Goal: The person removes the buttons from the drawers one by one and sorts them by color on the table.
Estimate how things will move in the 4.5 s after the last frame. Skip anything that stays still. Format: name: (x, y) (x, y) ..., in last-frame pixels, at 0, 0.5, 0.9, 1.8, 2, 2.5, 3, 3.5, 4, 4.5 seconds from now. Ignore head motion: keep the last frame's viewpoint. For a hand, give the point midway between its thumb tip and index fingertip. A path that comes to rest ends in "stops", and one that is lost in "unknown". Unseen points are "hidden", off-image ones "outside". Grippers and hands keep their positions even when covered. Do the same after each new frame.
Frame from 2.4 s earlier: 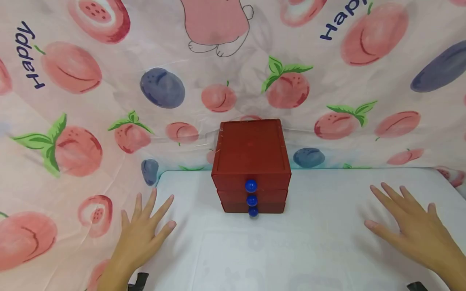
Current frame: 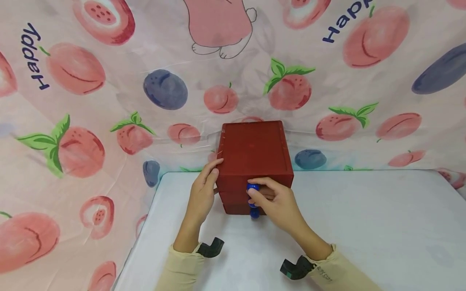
red drawer with blue knob: (253, 183) (253, 184) (253, 191) (254, 204) (255, 208) (255, 213) stops
pink dome button: hidden hidden (266, 192) (266, 192) (266, 192) (266, 192) (266, 192) (266, 192) (262, 200) (260, 203)
right hand: (249, 188) (248, 190) (249, 199) (249, 216) (250, 222) (253, 232) (277, 202) (273, 193) (269, 202) (269, 206)

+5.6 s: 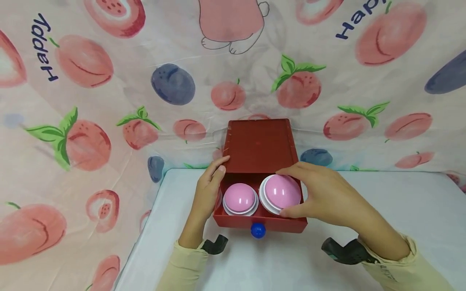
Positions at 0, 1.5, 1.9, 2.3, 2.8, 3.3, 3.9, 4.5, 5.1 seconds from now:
pink dome button: (280, 193) (326, 179) (319, 186) (317, 191) stops
right hand: (279, 195) (324, 178) (316, 185) (314, 189) (313, 190) (313, 192) (313, 192) (316, 187) (313, 179)

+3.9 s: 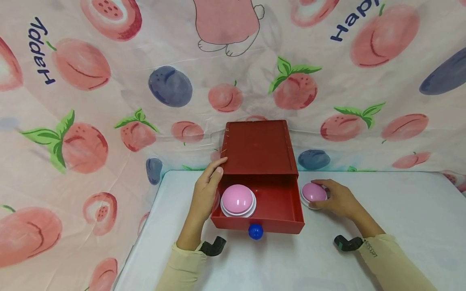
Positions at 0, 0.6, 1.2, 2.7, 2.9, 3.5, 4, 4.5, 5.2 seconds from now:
pink dome button: (237, 200) (237, 200) (237, 200) (237, 200) (237, 200) (237, 201) (238, 202) (242, 204) (252, 190)
right hand: (311, 193) (314, 188) (311, 180) (242, 195) (237, 197) (235, 199) (238, 202) (242, 204) (250, 192)

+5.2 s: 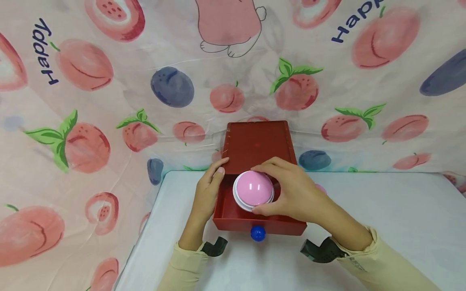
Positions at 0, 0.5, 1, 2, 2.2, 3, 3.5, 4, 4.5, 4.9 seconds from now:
pink dome button: (253, 190) (280, 180) (313, 170) (342, 180) (343, 184) (345, 191) stops
right hand: (252, 192) (279, 182) (311, 171) (341, 179) (342, 183) (344, 190) (342, 191) stops

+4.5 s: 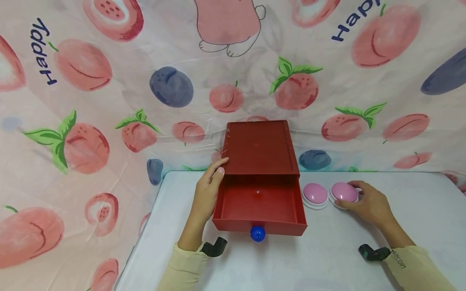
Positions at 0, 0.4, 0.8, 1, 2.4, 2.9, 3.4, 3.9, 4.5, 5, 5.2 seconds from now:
red drawer with blue knob: (259, 210) (259, 210) (259, 210) (259, 210) (259, 210) (259, 208) (258, 197) (259, 189) stops
right hand: (342, 193) (341, 193) (342, 190) (339, 189) (286, 223) (287, 220) (283, 202) (282, 189) (268, 199) (254, 202) (254, 201)

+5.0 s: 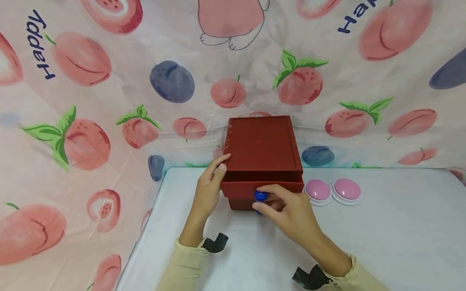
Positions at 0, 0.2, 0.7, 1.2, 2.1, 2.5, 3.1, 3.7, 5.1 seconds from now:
red drawer with blue knob: (255, 201) (255, 201) (255, 201) (255, 201) (255, 201) (255, 201) (259, 196) (260, 201) (261, 213)
right hand: (256, 199) (257, 198) (257, 191) (257, 184) (258, 186) (267, 197) (257, 200) (257, 207) (259, 241)

